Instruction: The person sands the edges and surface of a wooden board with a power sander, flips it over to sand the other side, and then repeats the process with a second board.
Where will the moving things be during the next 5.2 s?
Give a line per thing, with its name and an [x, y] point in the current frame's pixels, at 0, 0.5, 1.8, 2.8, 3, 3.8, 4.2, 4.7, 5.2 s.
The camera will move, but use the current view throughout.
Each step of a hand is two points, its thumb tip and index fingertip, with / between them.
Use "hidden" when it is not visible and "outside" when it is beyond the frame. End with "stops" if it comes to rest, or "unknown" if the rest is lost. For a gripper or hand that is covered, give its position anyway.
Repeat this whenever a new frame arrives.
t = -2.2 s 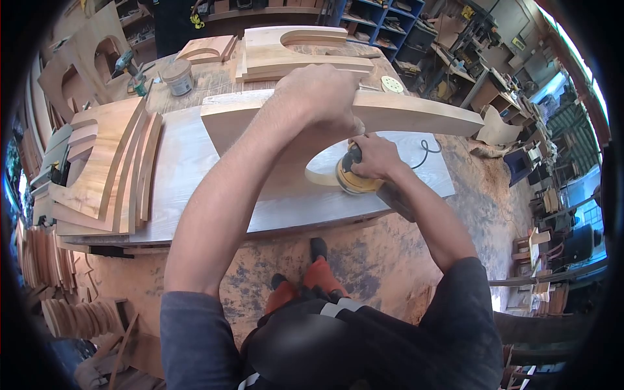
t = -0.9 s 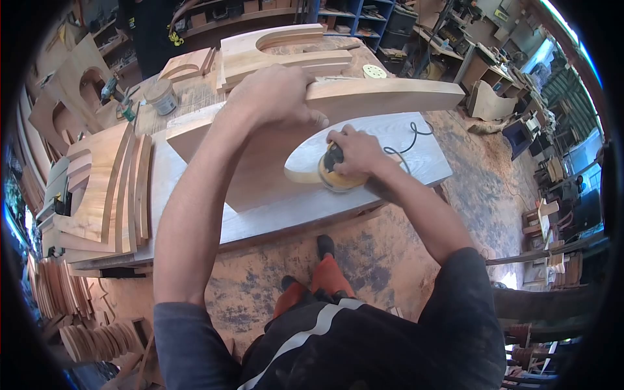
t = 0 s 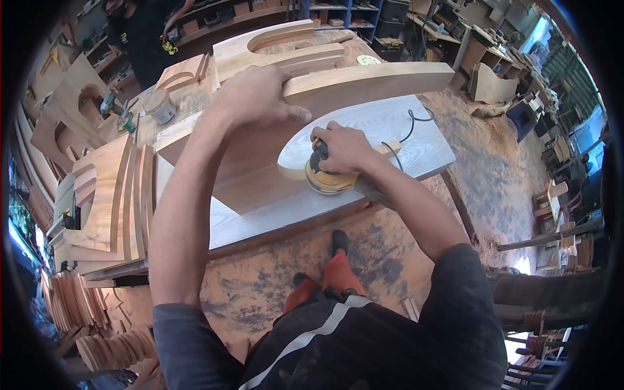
wooden board with U-shaped cutout: [261, 148] [279, 144] [305, 112] [306, 110] [303, 110] [303, 106] [303, 107] [301, 108] [297, 109]
yellow and black orbital sander: [330, 171] [322, 168] [317, 167] [315, 164] [318, 166] [319, 163] [316, 163] [311, 162] [330, 156]
left hand: [305, 120]/[286, 89] [306, 123]/[279, 95] [309, 125]/[279, 102] [308, 120]/[281, 98] [307, 123]/[278, 102] [311, 122]/[279, 99] [312, 123]/[277, 101] [305, 125]/[275, 103] [304, 126]/[270, 104]
right hand: [327, 164]/[317, 140] [316, 161]/[312, 135] [318, 165]/[311, 137] [316, 160]/[308, 134] [316, 161]/[307, 135] [318, 162]/[306, 138] [318, 162]/[304, 138] [313, 160]/[301, 135] [322, 157]/[307, 140]

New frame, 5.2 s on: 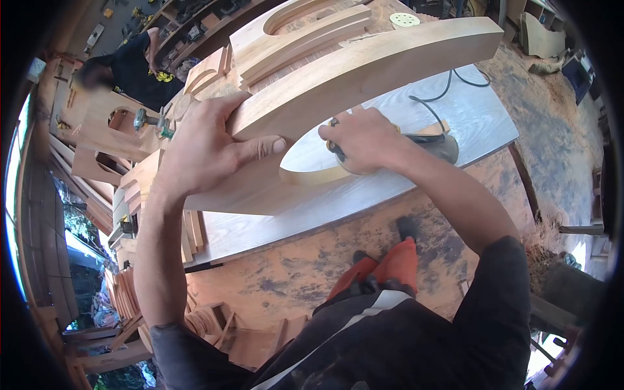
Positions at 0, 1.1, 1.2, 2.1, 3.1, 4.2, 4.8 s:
wooden board with U-shaped cutout: [283, 122] [278, 126] [281, 125] [278, 120] [287, 108] [285, 125] [284, 124]
yellow and black orbital sander: [359, 153] [371, 160] [359, 169] [416, 147] [330, 164] [332, 170] [327, 168]
left hand: [289, 148]/[252, 120] [290, 152]/[253, 117] [286, 151]/[253, 117] [282, 143]/[256, 109] [274, 151]/[253, 115] [268, 153]/[242, 128] [268, 152]/[244, 123]
right hand: [349, 155]/[330, 135] [368, 162]/[351, 139] [361, 168]/[343, 146] [414, 134]/[405, 109] [337, 165]/[318, 136] [336, 174]/[312, 149] [334, 175]/[311, 151]

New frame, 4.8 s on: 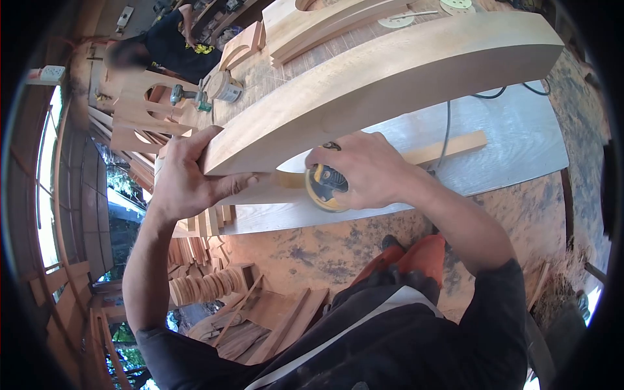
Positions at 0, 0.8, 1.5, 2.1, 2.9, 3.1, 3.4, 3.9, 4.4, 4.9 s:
wooden board with U-shaped cutout: [278, 144] [282, 141] [279, 139] [269, 151] [279, 202] [254, 241] [291, 244] [318, 186] [319, 173] [264, 134]
yellow and black orbital sander: [333, 184] [318, 179] [317, 179] [351, 184] [474, 171] [518, 139] [578, 155] [565, 193] [553, 226] [548, 203]
left hand: [256, 180]/[237, 144] [255, 185]/[238, 139] [253, 181]/[237, 141] [251, 185]/[235, 148] [258, 228]/[253, 189] [279, 299]/[286, 259] [338, 324]/[347, 287] [376, 234]/[382, 209] [352, 126]/[331, 87] [271, 88]/[261, 38]
right hand: [340, 193]/[319, 164] [329, 186]/[310, 158] [330, 187]/[309, 156] [350, 183]/[332, 168] [439, 153]/[419, 139] [522, 154]/[521, 115] [581, 152]/[590, 125] [574, 197]/[585, 172] [558, 235]/[573, 214] [556, 216]/[570, 190]

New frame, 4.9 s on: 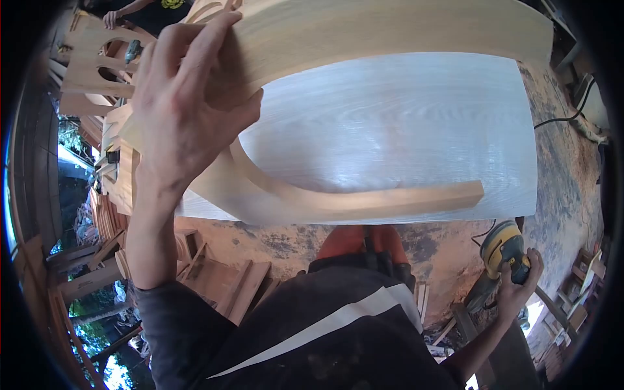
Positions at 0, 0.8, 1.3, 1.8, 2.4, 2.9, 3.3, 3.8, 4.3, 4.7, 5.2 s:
wooden board with U-shaped cutout: [224, 166] [225, 188] [205, 193] [205, 188] [196, 212] [198, 216] [194, 227] [194, 222] [192, 221] [192, 218] [192, 214]
yellow and black orbital sander: [506, 253] [486, 194] [484, 199] [483, 203] [481, 209] stops
left hand: [239, 91]/[240, 18] [215, 191]/[128, 187] [214, 184]/[151, 222] [238, 191]/[170, 221] [136, 79]/[111, 68] [166, 97]/[148, 81] [161, 99]/[155, 88] [166, 102]/[162, 94] [166, 100]/[158, 81] [161, 96]/[160, 86] [164, 86]/[166, 81]
right hand: [510, 266]/[530, 250] [488, 203]/[488, 174] [488, 203]/[488, 172] [483, 205]/[485, 174] stops

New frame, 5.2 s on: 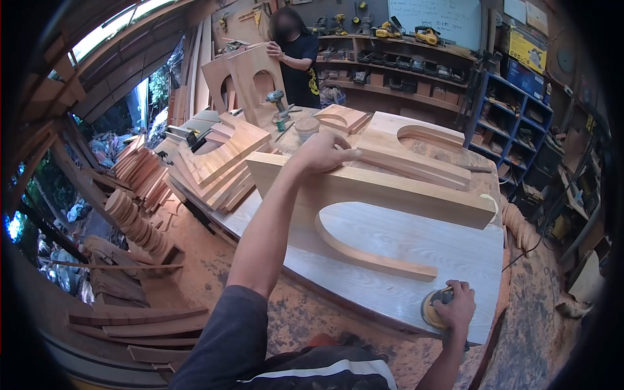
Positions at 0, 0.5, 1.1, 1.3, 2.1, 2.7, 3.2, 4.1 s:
wooden board with U-shaped cutout: [307, 205] [307, 204] [307, 206] [306, 205] [299, 212] [298, 214] [296, 214] [302, 219]
left hand: [360, 155]/[346, 151] [358, 156]/[344, 152] [363, 159]/[347, 154] [364, 165]/[349, 155] [304, 158]/[297, 159] [301, 159]/[293, 164] [299, 159]/[293, 164] [249, 202]/[268, 195]

